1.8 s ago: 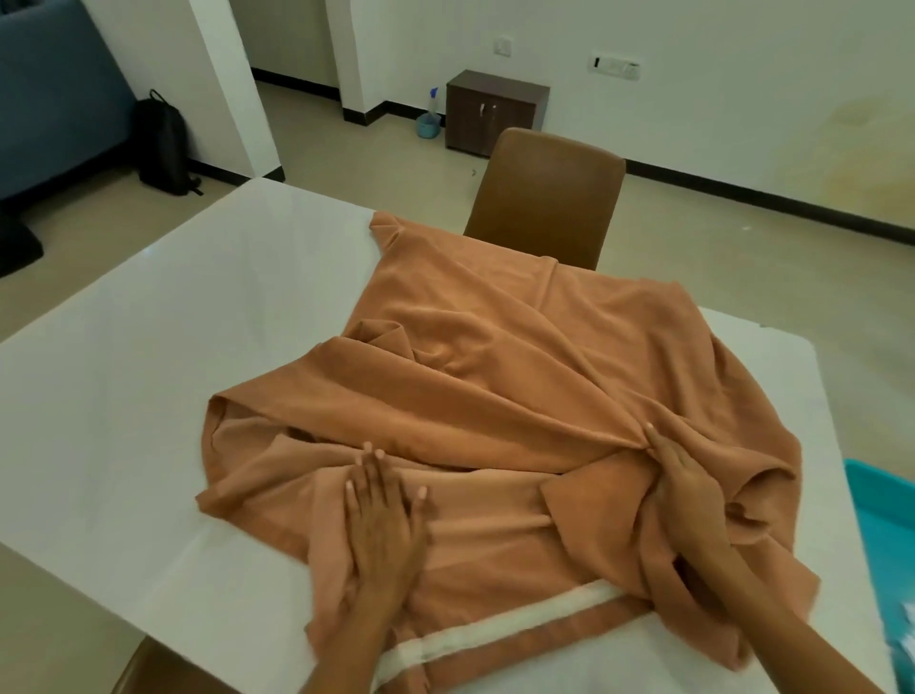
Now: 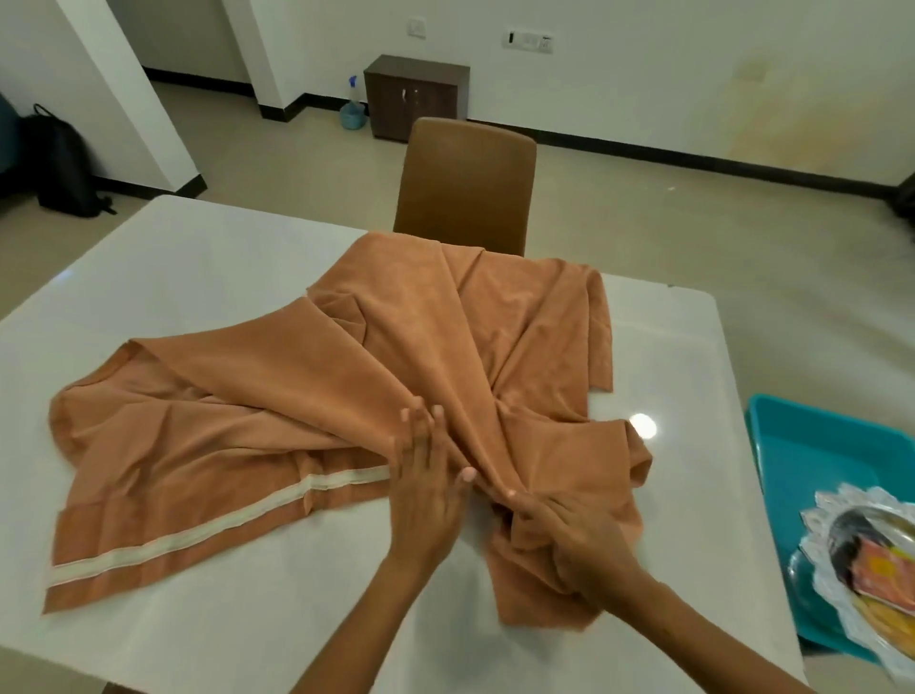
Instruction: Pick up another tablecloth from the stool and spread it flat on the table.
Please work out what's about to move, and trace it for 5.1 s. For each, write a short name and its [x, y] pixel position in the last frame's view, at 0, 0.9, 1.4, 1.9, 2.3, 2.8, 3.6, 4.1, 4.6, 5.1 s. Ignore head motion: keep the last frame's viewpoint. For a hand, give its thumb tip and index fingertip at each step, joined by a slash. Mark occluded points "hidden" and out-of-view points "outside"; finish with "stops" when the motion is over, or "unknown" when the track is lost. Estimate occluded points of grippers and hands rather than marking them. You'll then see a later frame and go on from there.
orange-brown tablecloth: [415, 372] [458, 397] [484, 398] [476, 398] [473, 393] [473, 400] [485, 392] [501, 394] [506, 400] [507, 422]
left hand: [465, 455]/[433, 404] [633, 514]/[596, 464] [608, 508]/[597, 508] [634, 428]/[597, 385] [591, 416]/[605, 379] [770, 541]/[738, 483] [631, 481]/[589, 449] [604, 467]/[584, 435] [518, 518]/[486, 480] [452, 552]/[422, 515]
right hand: [573, 539]/[510, 482] [633, 588]/[626, 581] [595, 410]/[595, 383] [638, 412]/[651, 373] [701, 388]/[706, 362] [668, 390]/[681, 384] [640, 359]/[662, 329] [644, 418]/[657, 395] [561, 591]/[575, 520] [501, 585]/[514, 501]

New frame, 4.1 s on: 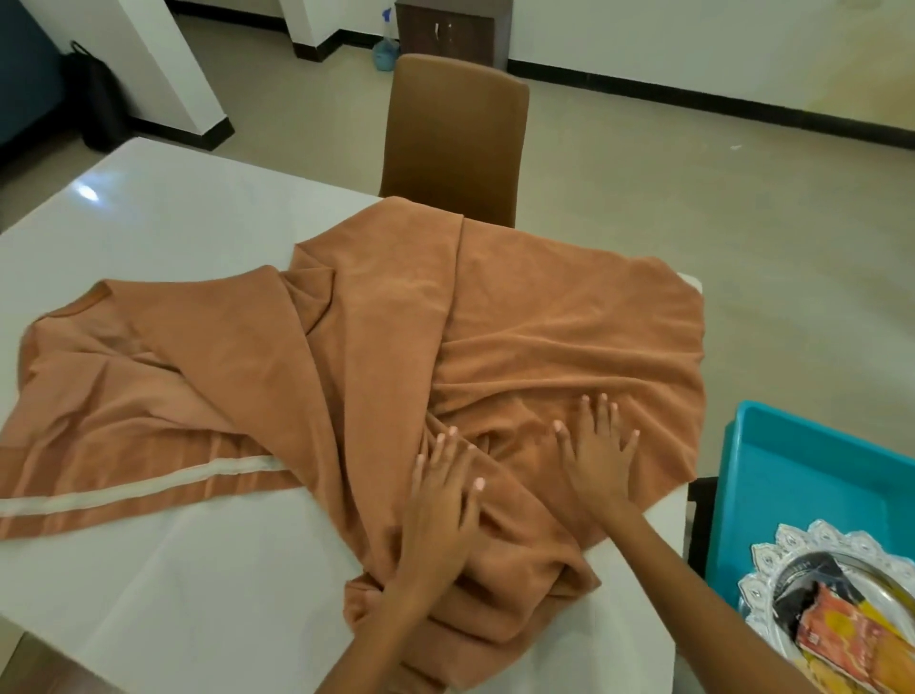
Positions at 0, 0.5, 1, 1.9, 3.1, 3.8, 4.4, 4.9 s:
orange-brown tablecloth: [393, 379] [387, 388] [367, 414] [379, 416] [373, 369] [374, 362] [368, 360] [352, 362]
left hand: [477, 474]/[472, 435] [371, 516]/[347, 471] [295, 541]/[276, 498] [142, 544]/[140, 467] [129, 421]/[74, 417] [230, 441]/[214, 414] [199, 443]/[187, 402] [104, 395]/[66, 400]
right hand: [560, 422]/[589, 396] [406, 598]/[453, 523] [329, 585]/[368, 498] [450, 608]/[483, 543] [459, 504]/[505, 468] [462, 501]/[504, 465] [449, 488]/[497, 475] [451, 495]/[499, 483]

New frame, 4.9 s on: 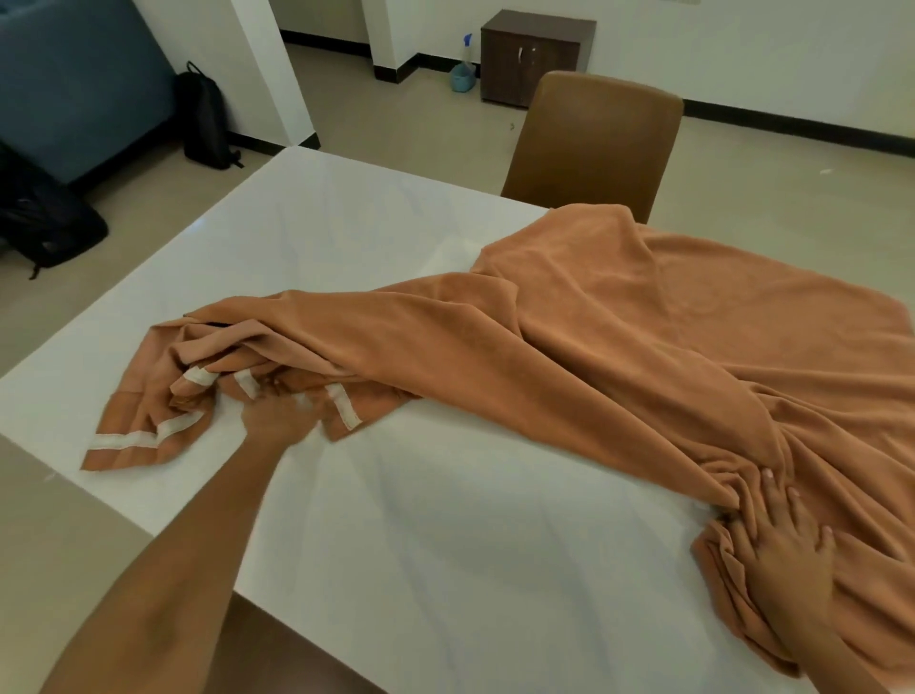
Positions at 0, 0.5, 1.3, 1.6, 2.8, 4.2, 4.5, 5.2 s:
orange-brown tablecloth: [586, 365] [590, 360] [605, 380] [636, 403] [704, 528] [692, 539] [666, 497] [641, 445]
left hand: [328, 385]/[278, 388] [384, 444]/[342, 404] [627, 564]/[611, 489] [647, 607]/[656, 581] outside outside outside/[773, 689] [685, 638]/[621, 545]
right hand: [714, 509]/[736, 501] [720, 504]/[736, 500] [732, 646]/[724, 578] outside outside outside outside [828, 641]/[896, 634]

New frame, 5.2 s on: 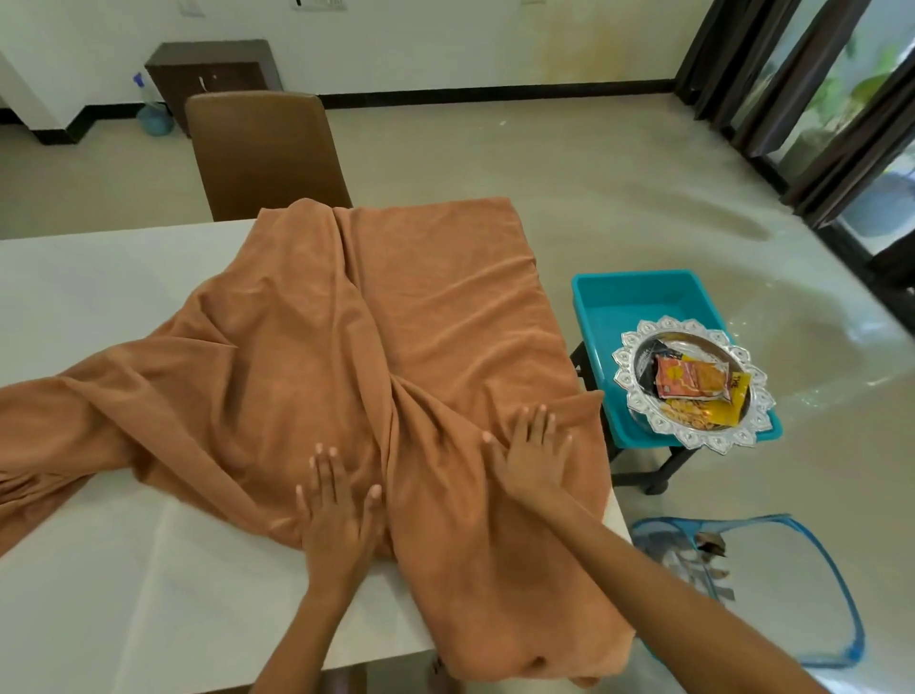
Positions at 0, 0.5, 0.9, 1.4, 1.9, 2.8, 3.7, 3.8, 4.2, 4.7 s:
orange-brown tablecloth: [322, 372] [326, 373] [327, 385] [332, 425] [338, 440] [327, 426] [322, 439] stops
left hand: [374, 483]/[332, 451] [369, 481]/[339, 460] [305, 507]/[284, 480] [243, 585]/[209, 542] [359, 571]/[327, 525] [350, 529]/[319, 496] [365, 555]/[366, 534] [369, 562]/[372, 542] outside unknown
right hand: [487, 432]/[528, 405] [512, 352]/[531, 320] [497, 396]/[523, 364] [507, 562]/[518, 531] [529, 527]/[559, 476] [498, 464]/[519, 426] [517, 480]/[517, 469] [493, 493]/[494, 485] outside outside

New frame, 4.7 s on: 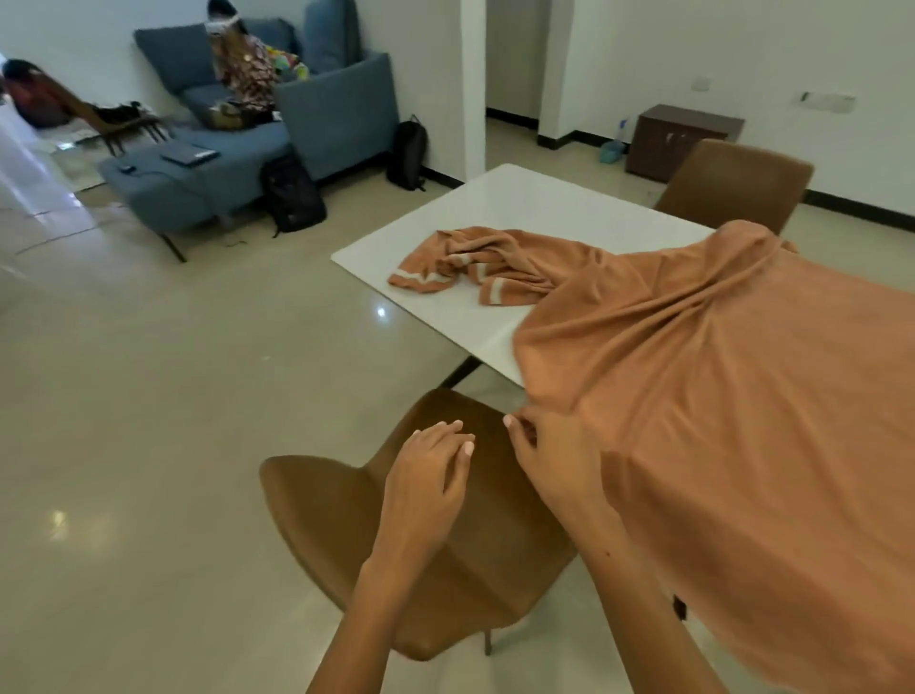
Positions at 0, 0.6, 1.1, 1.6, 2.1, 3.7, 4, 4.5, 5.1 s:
orange-brown tablecloth: [701, 358] [701, 358] [701, 358] [701, 358] [701, 358] hidden [642, 366] [638, 373] [636, 388]
left hand: [467, 443]/[474, 428] [262, 361]/[278, 358] [286, 246]/[300, 248] [342, 203]/[356, 208] [401, 185]/[413, 193] unknown
right hand: [511, 411]/[509, 419] [307, 352]/[313, 356] [337, 246]/[340, 254] [385, 210]/[388, 217] [439, 217]/[445, 225] unknown

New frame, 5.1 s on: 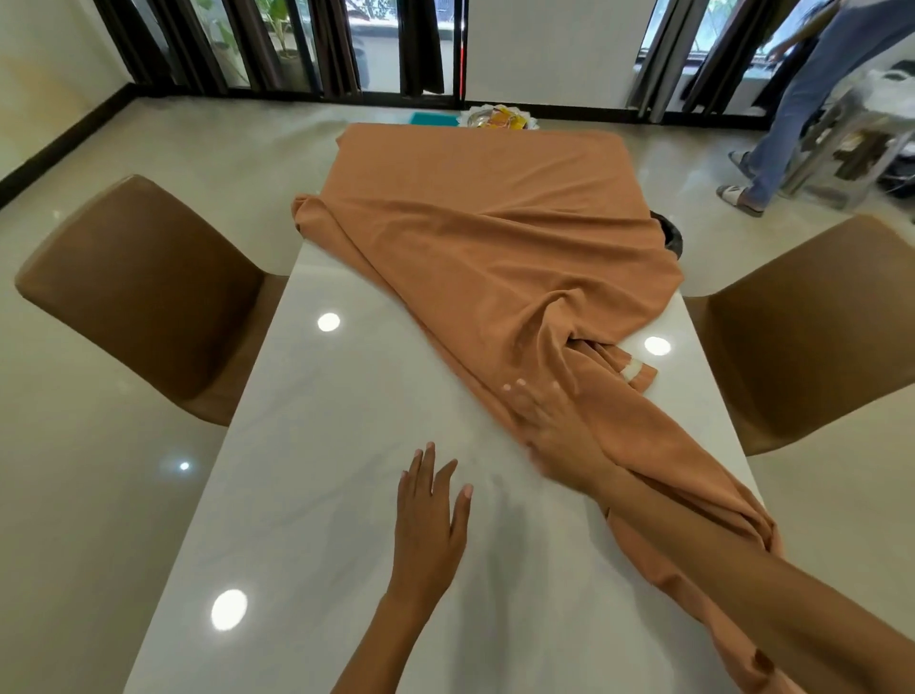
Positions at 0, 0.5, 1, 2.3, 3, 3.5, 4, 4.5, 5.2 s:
orange-brown tablecloth: [522, 286] [498, 322] [508, 328] [514, 305] [523, 300] [519, 295] [512, 305] [490, 327] [492, 341]
left hand: [466, 485]/[456, 456] [449, 504]/[428, 457] [459, 520]/[445, 483] [384, 389]/[360, 372] [421, 392]/[405, 373] [434, 366]/[439, 372] [376, 399]/[367, 398] [186, 511]/[153, 517] [380, 493]/[352, 468]
right hand: [528, 437]/[510, 416] [519, 472]/[535, 433] [532, 434]/[556, 405] [504, 379]/[507, 330] [472, 403]/[473, 404] [447, 392]/[433, 379] [527, 375]/[545, 348] [556, 358]/[569, 341] [535, 412]/[556, 388]

